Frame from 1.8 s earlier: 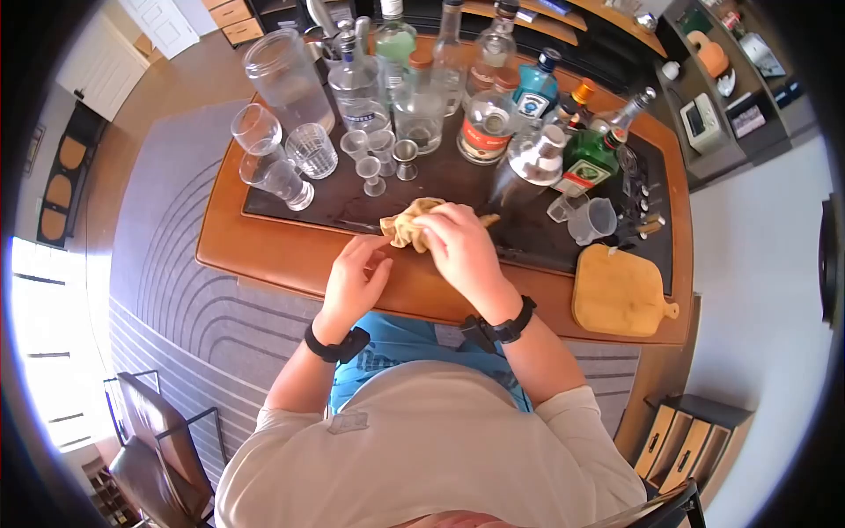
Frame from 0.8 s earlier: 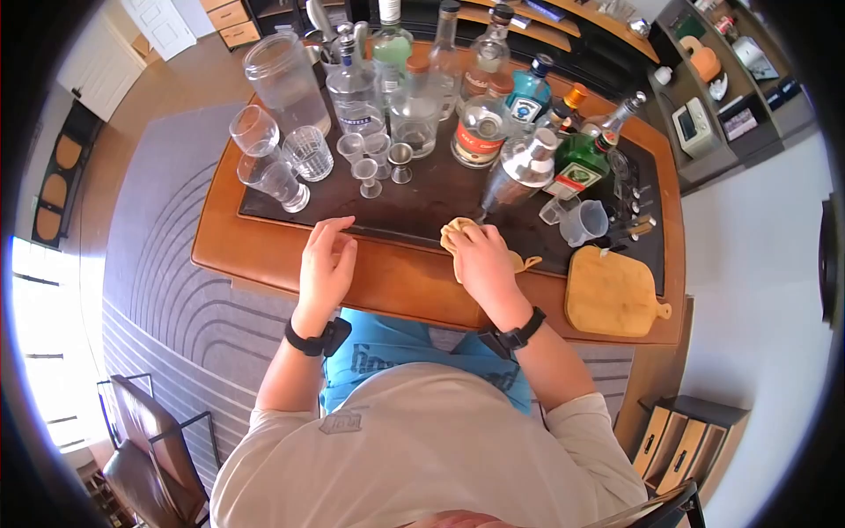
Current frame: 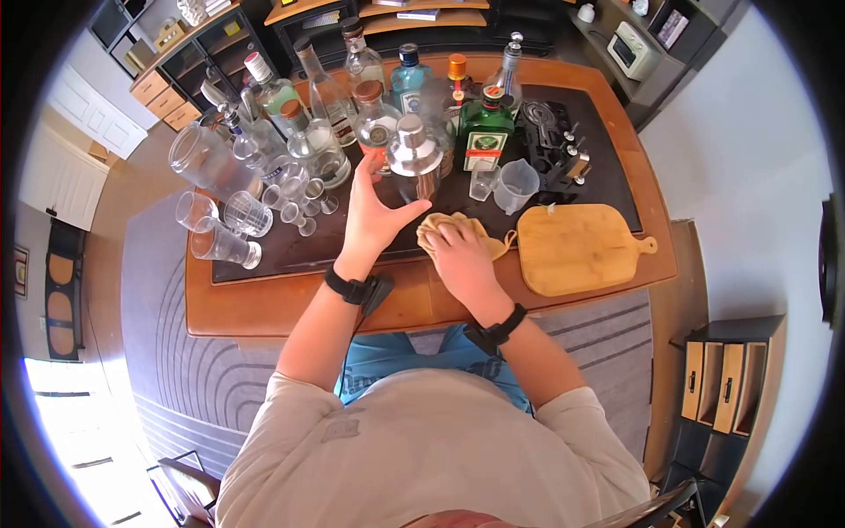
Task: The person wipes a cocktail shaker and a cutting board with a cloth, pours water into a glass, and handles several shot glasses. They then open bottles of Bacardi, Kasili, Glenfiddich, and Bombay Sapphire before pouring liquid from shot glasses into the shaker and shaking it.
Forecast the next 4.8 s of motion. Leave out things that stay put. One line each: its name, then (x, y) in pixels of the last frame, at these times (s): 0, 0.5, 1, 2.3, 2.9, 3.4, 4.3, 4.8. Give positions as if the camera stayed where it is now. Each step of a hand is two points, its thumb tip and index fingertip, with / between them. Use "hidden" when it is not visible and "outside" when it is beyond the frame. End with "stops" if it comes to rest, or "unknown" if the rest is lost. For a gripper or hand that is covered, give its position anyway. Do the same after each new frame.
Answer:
tan cloth: (456, 231) (456, 184) (429, 204) (420, 196) (422, 197) (421, 202) (381, 231) (382, 244)
steel cocktail shaker cup: (417, 178) (414, 174) (407, 183) (395, 188) (388, 189) (384, 192) (345, 198) (343, 227)
steel shaker strainer lid: (413, 150) (412, 149) (403, 151) (389, 159) (384, 162) (372, 160) (288, 180) (304, 226)
small steel shaker cap: (411, 128) (411, 128) (397, 127) (382, 137) (376, 142) (360, 140) (254, 165) (270, 223)
left hand: (421, 204)/(373, 152) (423, 170)/(386, 130) (404, 150)/(391, 114) (366, 166)/(398, 106) (386, 176)/(375, 104) (373, 184)/(365, 110) (324, 199)/(272, 161) (350, 260)/(281, 188)
right hand: (436, 250)/(432, 235) (473, 181)/(479, 156) (442, 196)/(443, 177) (428, 182)/(424, 167) (430, 179)/(421, 168) (431, 187)/(424, 176) (402, 197)/(385, 181) (388, 213)/(380, 204)

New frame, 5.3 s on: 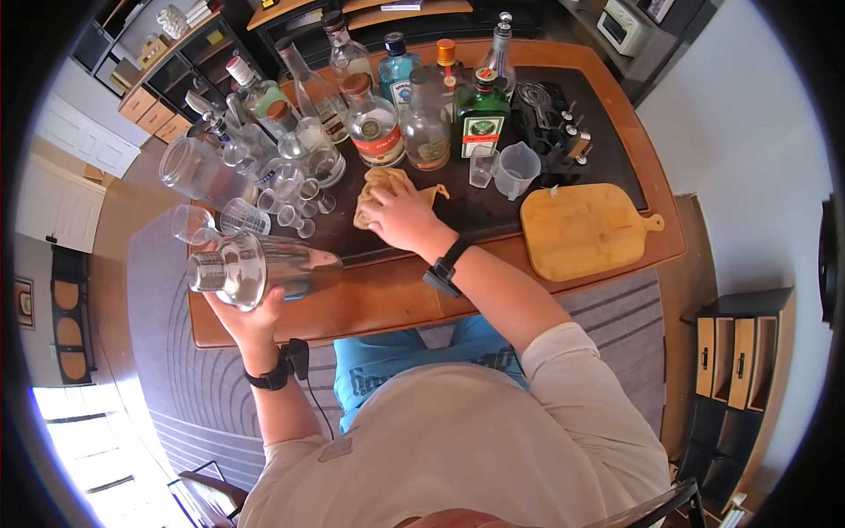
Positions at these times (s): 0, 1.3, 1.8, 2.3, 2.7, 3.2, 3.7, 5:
tan cloth: (387, 191) (374, 233) (418, 203) (466, 203) (438, 208) (464, 215) (396, 249) (627, 218)
steel cocktail shaker cup: (293, 268) (296, 275) (281, 285) (302, 279) (312, 279) (292, 275) (288, 281) (383, 200)
steel shaker strainer lid: (238, 272) (257, 273) (243, 284) (267, 274) (279, 273) (245, 272) (237, 280) (348, 171)
small steel shaker cap: (205, 272) (228, 270) (215, 281) (239, 269) (250, 265) (216, 270) (205, 278) (330, 154)
left hand: (279, 293)/(211, 243) (296, 297)/(231, 246) (280, 306)/(217, 260) (300, 298)/(243, 246) (320, 299)/(256, 241) (286, 293)/(220, 247) (275, 300)/(208, 257) (381, 187)/(340, 157)
right hand: (373, 222)/(366, 206) (366, 257)/(356, 246) (410, 222)/(407, 216) (462, 219)/(465, 206) (407, 230)/(405, 204) (444, 236)/(445, 208) (368, 274)/(362, 249) (651, 219)/(656, 193)

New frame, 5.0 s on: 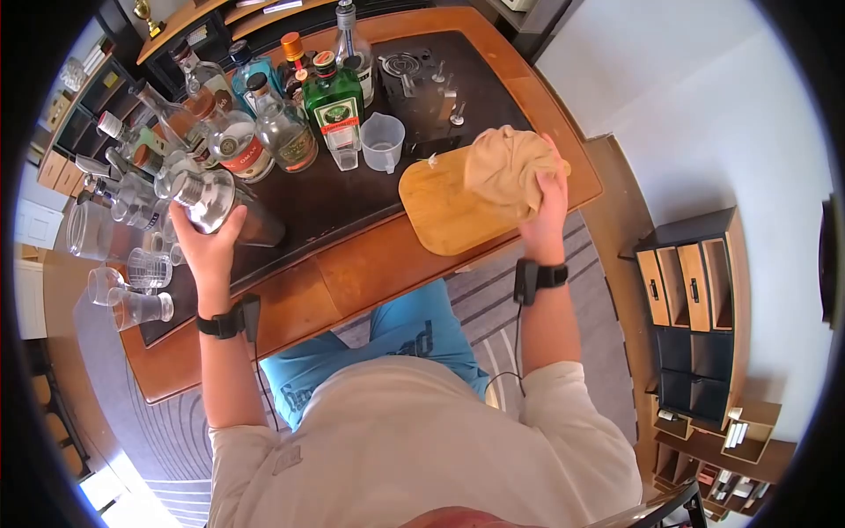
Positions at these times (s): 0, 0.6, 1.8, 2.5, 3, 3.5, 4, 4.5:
steel cocktail shaker cup: (244, 218) (238, 192) (254, 199) (260, 198) (259, 198) (267, 191) (270, 190) (250, 208)
steel shaker strainer lid: (206, 199) (225, 173) (242, 182) (245, 177) (245, 175) (255, 171) (258, 169) (226, 188)
small steel shaker cap: (186, 187) (216, 155) (284, 129) (284, 130) (255, 144) (415, 133) (426, 167) (425, 189)
left hand: (238, 206)/(197, 187) (257, 187)/(205, 162) (272, 219)/(205, 185) (265, 225)/(218, 195) (283, 204)/(216, 167) (281, 195)/(228, 161) (285, 201)/(235, 165) (262, 222)/(221, 191)
right hand: (539, 167)/(541, 138) (503, 194)/(495, 170) (321, 224)/(317, 206) (299, 227)/(297, 176) (223, 177)/(210, 128) (380, 150)/(380, 122) (373, 182)/(378, 144) (225, 194)/(217, 143)

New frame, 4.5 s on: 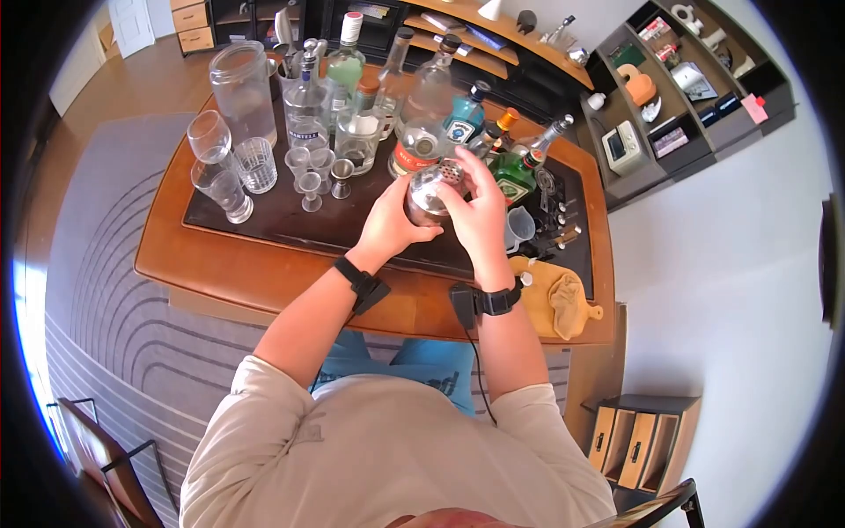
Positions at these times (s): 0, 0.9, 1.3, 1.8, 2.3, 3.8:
steel cocktail shaker cup: (422, 207) (425, 232) (442, 212) (445, 219) stops
steel shaker strainer lid: (440, 185) (481, 246) (477, 241) stops
tall clear pilsner glass: (222, 189) (222, 189) (222, 189) (222, 189) (221, 188) (177, 86)
left hand: (436, 227)/(420, 178) (433, 256)/(421, 202) (457, 245)/(441, 186) (402, 253)/(385, 199) (243, 198)/(199, 190) (181, 101)/(174, 64)
right hand: (437, 188)/(460, 151) (481, 248)/(503, 226) (474, 244)/(498, 222) (473, 279)/(487, 262) (425, 303)/(426, 293) (427, 294)/(426, 290)

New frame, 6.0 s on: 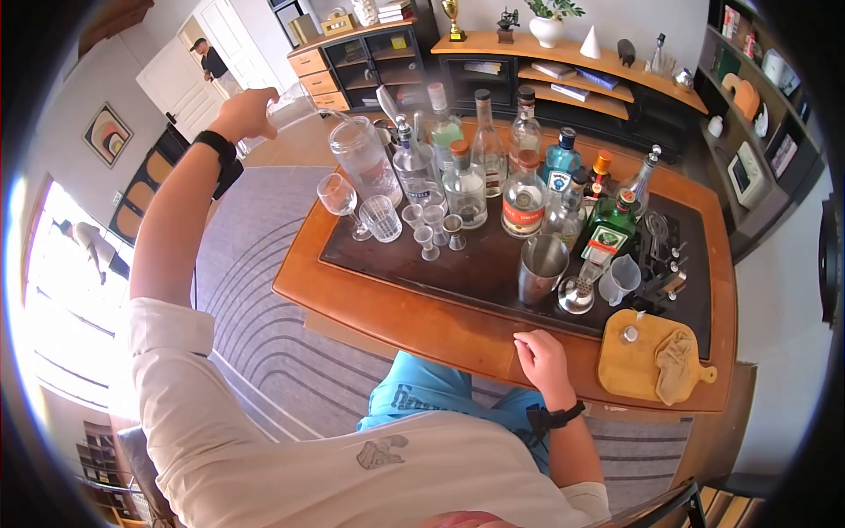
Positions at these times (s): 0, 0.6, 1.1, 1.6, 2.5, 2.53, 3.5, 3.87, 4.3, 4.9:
tall clear pilsner glass: (281, 114) (307, 105) (324, 97) (277, 146) (347, 236) stops
left hand: (267, 137)/(272, 101) (280, 123)/(300, 92) (287, 104)/(317, 72) (290, 161)/(272, 134) (362, 247)/(341, 225) (363, 247)/(342, 225) (494, 355)/(497, 349) (480, 359)/(486, 347) stops

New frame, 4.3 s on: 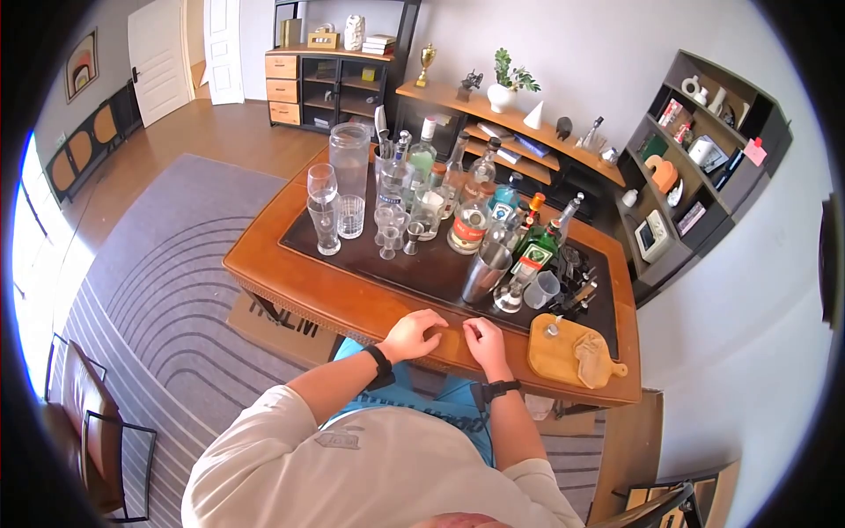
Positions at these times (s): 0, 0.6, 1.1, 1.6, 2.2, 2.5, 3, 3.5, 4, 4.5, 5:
steel jigger: (413, 236) (413, 236) (413, 236) (413, 237) (409, 243) (409, 246) (413, 261) (425, 262) (437, 270) stops
clear plastic jigger: (389, 243) (389, 243) (389, 243) (389, 242) (391, 242) (392, 245) (395, 260) (395, 262) (420, 267) stops
clear plastic jigger: (384, 223) (384, 223) (384, 223) (383, 222) (384, 227) (386, 232) (384, 247) (383, 244) (383, 244) (383, 249) (383, 254)
clear plastic jigger: (399, 226) (399, 226) (399, 226) (399, 226) (401, 225) (403, 228) (403, 244) (402, 245) (402, 245) (405, 242) (401, 252)
left hand: (438, 336)/(444, 325) (439, 332)/(444, 320) (385, 252)/(369, 221) (396, 253)/(376, 214) (398, 249)/(388, 218) (400, 254)/(392, 224) (401, 269)/(387, 232) (401, 277)/(387, 260) (413, 278)/(411, 265) (399, 251)/(415, 219) (397, 260)/(409, 236)
right hand: (466, 326)/(466, 323) (468, 327)/(469, 325) (416, 269)/(433, 245) (404, 246)/(422, 227) (401, 247)/(410, 228) (401, 250)/(409, 230) (406, 265)/(412, 243) (419, 265)/(425, 249) (429, 275)/(437, 262) (420, 276)/(432, 262) (422, 278)/(430, 263)

